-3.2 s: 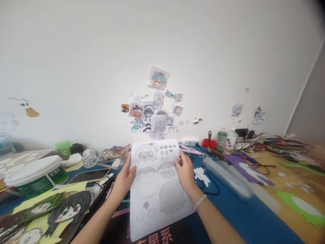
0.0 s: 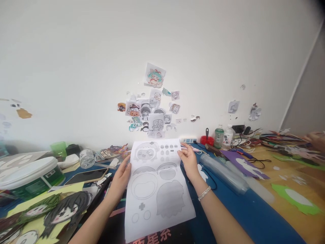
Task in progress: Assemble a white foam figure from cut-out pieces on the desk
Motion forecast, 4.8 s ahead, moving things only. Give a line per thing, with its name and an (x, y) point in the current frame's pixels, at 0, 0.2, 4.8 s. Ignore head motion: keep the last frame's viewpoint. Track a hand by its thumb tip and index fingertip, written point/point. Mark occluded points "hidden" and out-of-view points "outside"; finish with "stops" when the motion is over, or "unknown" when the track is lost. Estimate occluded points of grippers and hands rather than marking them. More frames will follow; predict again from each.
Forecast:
paper template with round face and hair shapes: (157, 186) (157, 187) (199, 150)
left hand: (132, 161)/(132, 155) (134, 163)/(136, 160) (122, 162)/(122, 158)
right hand: (178, 151)/(181, 144) (179, 150)/(180, 143) (191, 149)/(188, 141)

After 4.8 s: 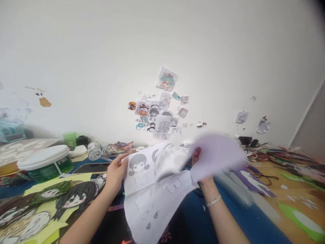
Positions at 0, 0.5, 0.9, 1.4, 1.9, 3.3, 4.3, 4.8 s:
paper template with round face and hair shapes: (206, 156) (181, 130) (168, 141) (169, 138) (154, 155) (149, 153) (156, 152) (148, 161)
paper template with dark-haired pigtail girl: (150, 193) (148, 179) (148, 176) (149, 177) (155, 191) (156, 190) (147, 193) (147, 196)
left hand: (131, 158)/(130, 154) (129, 157)/(128, 152) (133, 161)/(134, 156) (129, 162)/(129, 158) (158, 186)/(164, 177) (154, 182)/(157, 185) (159, 186)/(161, 173) (148, 180)/(156, 176)
right hand: (198, 154)/(195, 145) (192, 152)/(197, 143) (183, 157)/(184, 144) (183, 157)/(185, 145) (168, 167)/(168, 157) (168, 170)/(172, 155) (164, 171)/(165, 166) (160, 173)/(160, 170)

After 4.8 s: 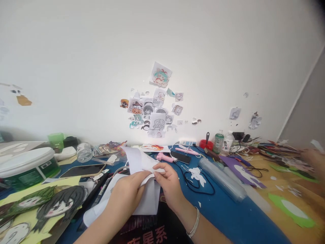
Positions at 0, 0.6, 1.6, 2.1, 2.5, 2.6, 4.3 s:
paper template with round face and hair shapes: (141, 161) (138, 166) (149, 161) (172, 149) (174, 149) (176, 148) hidden
paper template with dark-haired pigtail girl: (140, 198) (139, 197) (138, 207) (138, 211) (137, 202) (132, 197) (151, 181)
right hand: (154, 173)/(154, 170) (156, 172)/(156, 166) (182, 153)/(182, 149) (199, 148)/(200, 145) (188, 153)/(186, 148) (182, 157)/(179, 151) (181, 153)/(180, 145)

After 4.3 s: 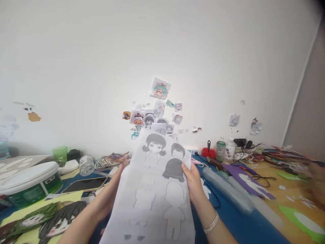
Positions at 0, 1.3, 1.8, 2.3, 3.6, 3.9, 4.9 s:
paper template with dark-haired pigtail girl: (154, 193) (149, 204) (149, 204) (150, 199) (151, 200) (150, 185) (196, 158)
paper template with many small gray shapes: hidden hidden hidden hidden (132, 243) (146, 221) (149, 193)
left hand: (128, 163)/(140, 164) (135, 184)/(136, 182) (136, 181)/(129, 169) outside (134, 220)/(130, 232) (133, 177)/(129, 177) (125, 175)/(116, 165)
right hand: (183, 163)/(181, 155) outside/(134, 235) outside/(135, 243) outside/(137, 237) unknown

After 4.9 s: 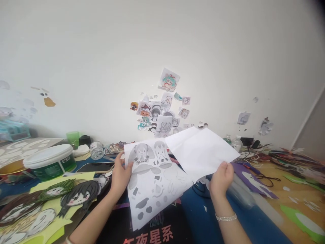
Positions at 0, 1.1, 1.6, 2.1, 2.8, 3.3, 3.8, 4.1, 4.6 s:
paper template with dark-haired pigtail girl: (201, 152) (152, 173) (153, 173) (158, 172) (181, 145) (178, 145) (191, 142) (201, 142) (201, 147)
paper template with many small gray shapes: (153, 180) (136, 194) (140, 193) (143, 191) hidden hidden (146, 184) (143, 207) (149, 209)
left hand: (132, 162)/(124, 152) (126, 160)/(116, 154) unknown
right hand: (225, 163)/(220, 163) (175, 179)/(172, 177) (176, 178)/(175, 178) (177, 177)/(176, 178) (179, 171)/(179, 166) (183, 166)/(182, 168) (210, 160)/(208, 161) (222, 160)/(219, 158) (225, 161)/(224, 156)

